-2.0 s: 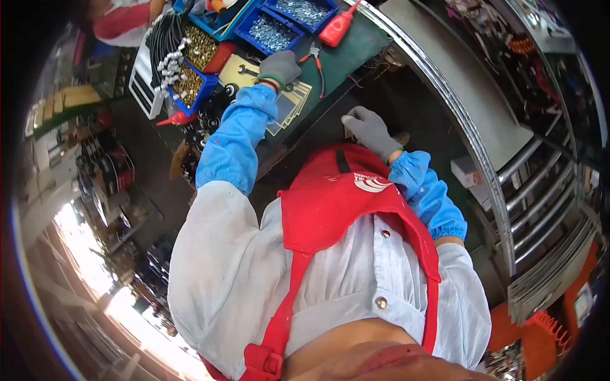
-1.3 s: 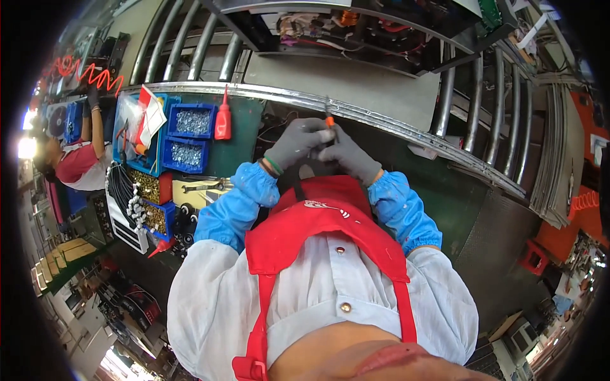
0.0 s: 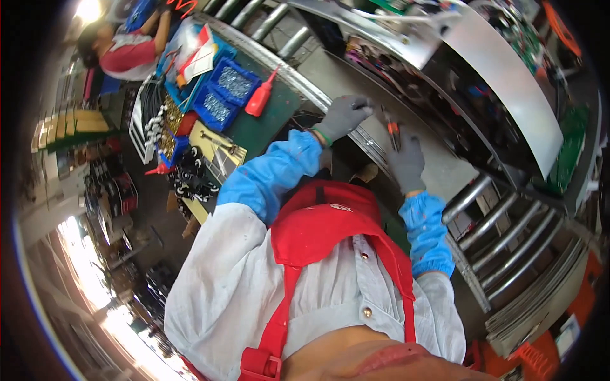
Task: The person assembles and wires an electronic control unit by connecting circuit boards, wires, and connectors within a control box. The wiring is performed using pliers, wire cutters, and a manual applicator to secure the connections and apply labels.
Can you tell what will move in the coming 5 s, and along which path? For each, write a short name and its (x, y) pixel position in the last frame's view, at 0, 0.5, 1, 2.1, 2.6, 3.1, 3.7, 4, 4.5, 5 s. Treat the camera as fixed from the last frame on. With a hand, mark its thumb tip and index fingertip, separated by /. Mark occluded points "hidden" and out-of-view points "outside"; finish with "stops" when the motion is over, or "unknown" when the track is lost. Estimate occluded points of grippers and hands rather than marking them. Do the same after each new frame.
orange-handled wire cutters: (392, 129) (257, 142) (202, 150) hidden hidden hidden hidden hidden hidden hidden
open metal control box with circuit boards: (453, 86) (453, 86) (453, 86) (449, 75) (453, 77) (424, 43) stops
left hand: (365, 111)/(364, 107) (232, 50)/(233, 44) (235, 31)/(241, 12) outside outside outside outside outside outside outside
right hand: (392, 147)/(401, 126) (270, 161)/(281, 145) (377, 110)/(371, 107) (476, 197)/(480, 194) (458, 231)/(468, 220) unknown

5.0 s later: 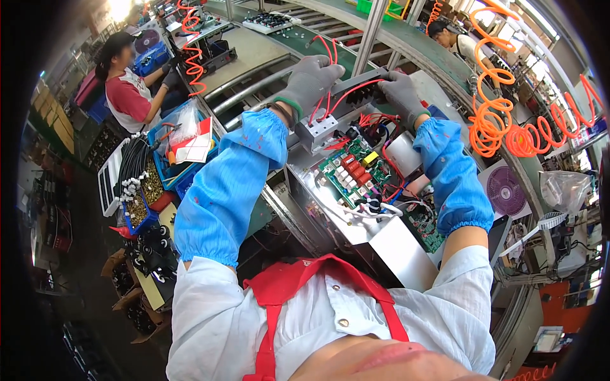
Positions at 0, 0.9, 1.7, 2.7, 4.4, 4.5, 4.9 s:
bunch of red wires: (334, 92) (339, 89) (343, 92) (354, 91) (345, 99) stops
left hand: (341, 69)/(338, 74) (358, 70)/(357, 74) (346, 61)/(344, 69) (360, 94)/(363, 84) (222, 185)/(220, 180) stops
right hand: (380, 83)/(375, 80) (371, 42)/(364, 24) (384, 83)/(385, 82) (388, 66)/(387, 54) (406, 96)/(408, 96) (407, 96)/(409, 96) (417, 101)/(419, 97)

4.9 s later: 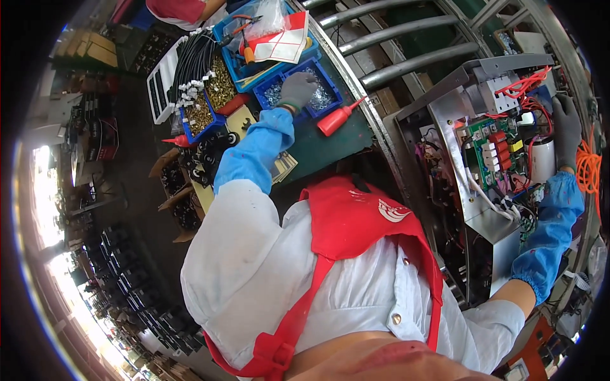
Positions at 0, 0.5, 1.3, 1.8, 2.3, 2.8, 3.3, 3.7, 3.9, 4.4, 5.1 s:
small silver screw: hidden hidden hidden hidden (473, 21) (535, 83) (563, 94) hidden hidden hidden hidden
left hand: (315, 87)/(312, 84) (324, 50)/(331, 48) (509, 9)/(513, 17) (476, 3)/(479, 12) (493, 10)/(494, 16) (558, 88)/(552, 99) (563, 90)/(554, 104) (491, 13)/(492, 19) (494, 14)/(495, 19) (498, 18)/(498, 22) (550, 65)/(556, 66)
right hand: (556, 98)/(557, 94) (570, 96)/(570, 91) (561, 79)/(559, 74) (525, 60)/(522, 55) (528, 65)/(526, 67) (570, 102)/(561, 77) (568, 102)/(558, 85) (527, 65)/(526, 64) (523, 60)/(522, 59) (520, 58)/(522, 64) (556, 79)/(546, 67)

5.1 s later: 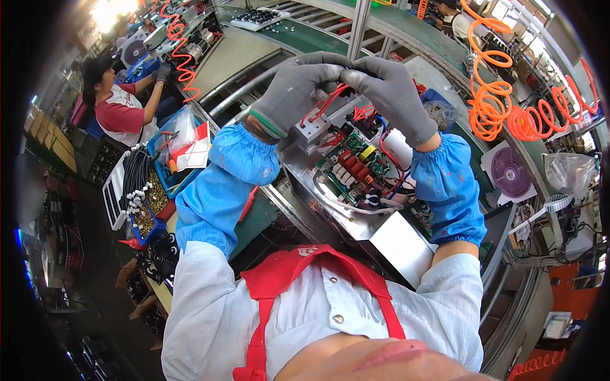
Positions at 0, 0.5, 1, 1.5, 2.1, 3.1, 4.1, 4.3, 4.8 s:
small silver screw: hidden hidden hidden (351, 71) hidden hidden hidden (254, 72) hidden
left hand: (335, 69)/(347, 65) (330, 75)/(338, 70) (337, 73)/(342, 71) (343, 75)/(346, 72) (315, 68)/(319, 53) (251, 75)/(249, 65) (253, 77)/(253, 69) (248, 79)/(249, 67) (245, 82)/(248, 72)
right hand: (347, 74)/(347, 72) (344, 78)/(342, 79) (353, 75)/(348, 73) (359, 76)/(349, 75) (327, 58)/(321, 64) (263, 66)/(262, 65) (261, 67)/(259, 71) (260, 69)/(258, 71) (258, 70)/(256, 75)

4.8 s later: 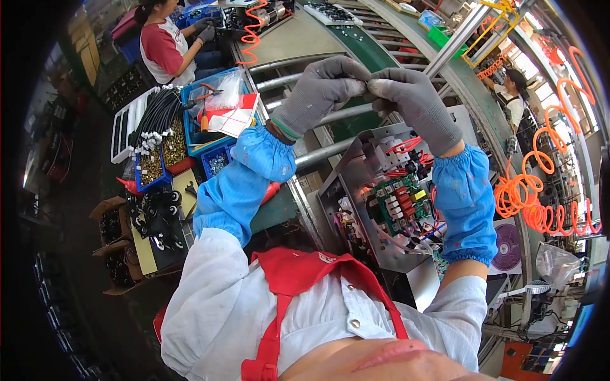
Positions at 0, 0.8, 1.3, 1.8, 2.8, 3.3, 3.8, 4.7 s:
left hand: (359, 86)/(364, 77) (364, 93)/(374, 83) (377, 113)/(379, 110) (375, 121)/(379, 119) (239, 128)/(246, 139) (226, 174)/(223, 173) (197, 154)/(200, 152) (384, 84)/(396, 87)
right hand: (375, 82)/(366, 84) (380, 95)/(373, 99) (440, 143)/(440, 140) (425, 133)/(430, 132) (436, 131)/(431, 136) (440, 131)/(433, 137) (440, 132)/(433, 136) (447, 140)/(446, 140)

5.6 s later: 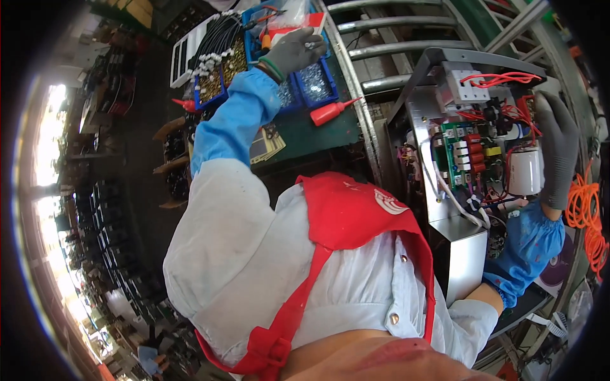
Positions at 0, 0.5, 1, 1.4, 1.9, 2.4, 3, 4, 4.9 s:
small silver screw: (311, 45) (491, 46) (533, 77) (529, 74) hidden hidden hidden hidden hidden
left hand: (311, 30)/(322, 38) (480, 34)/(493, 39) (526, 73)/(532, 74) (522, 68)/(528, 67) (524, 68)/(531, 68) (528, 65)/(548, 74) (512, 59)/(522, 69) (549, 72)/(545, 76) (459, 46)/(463, 50)
right hand: (540, 99)/(537, 95) (529, 99)/(520, 88) (541, 101)/(538, 90) (536, 94)/(532, 83) (534, 92)/(525, 80) (550, 88)/(542, 75) (535, 96)/(535, 87) (551, 94)/(535, 96) (512, 81)/(513, 84)

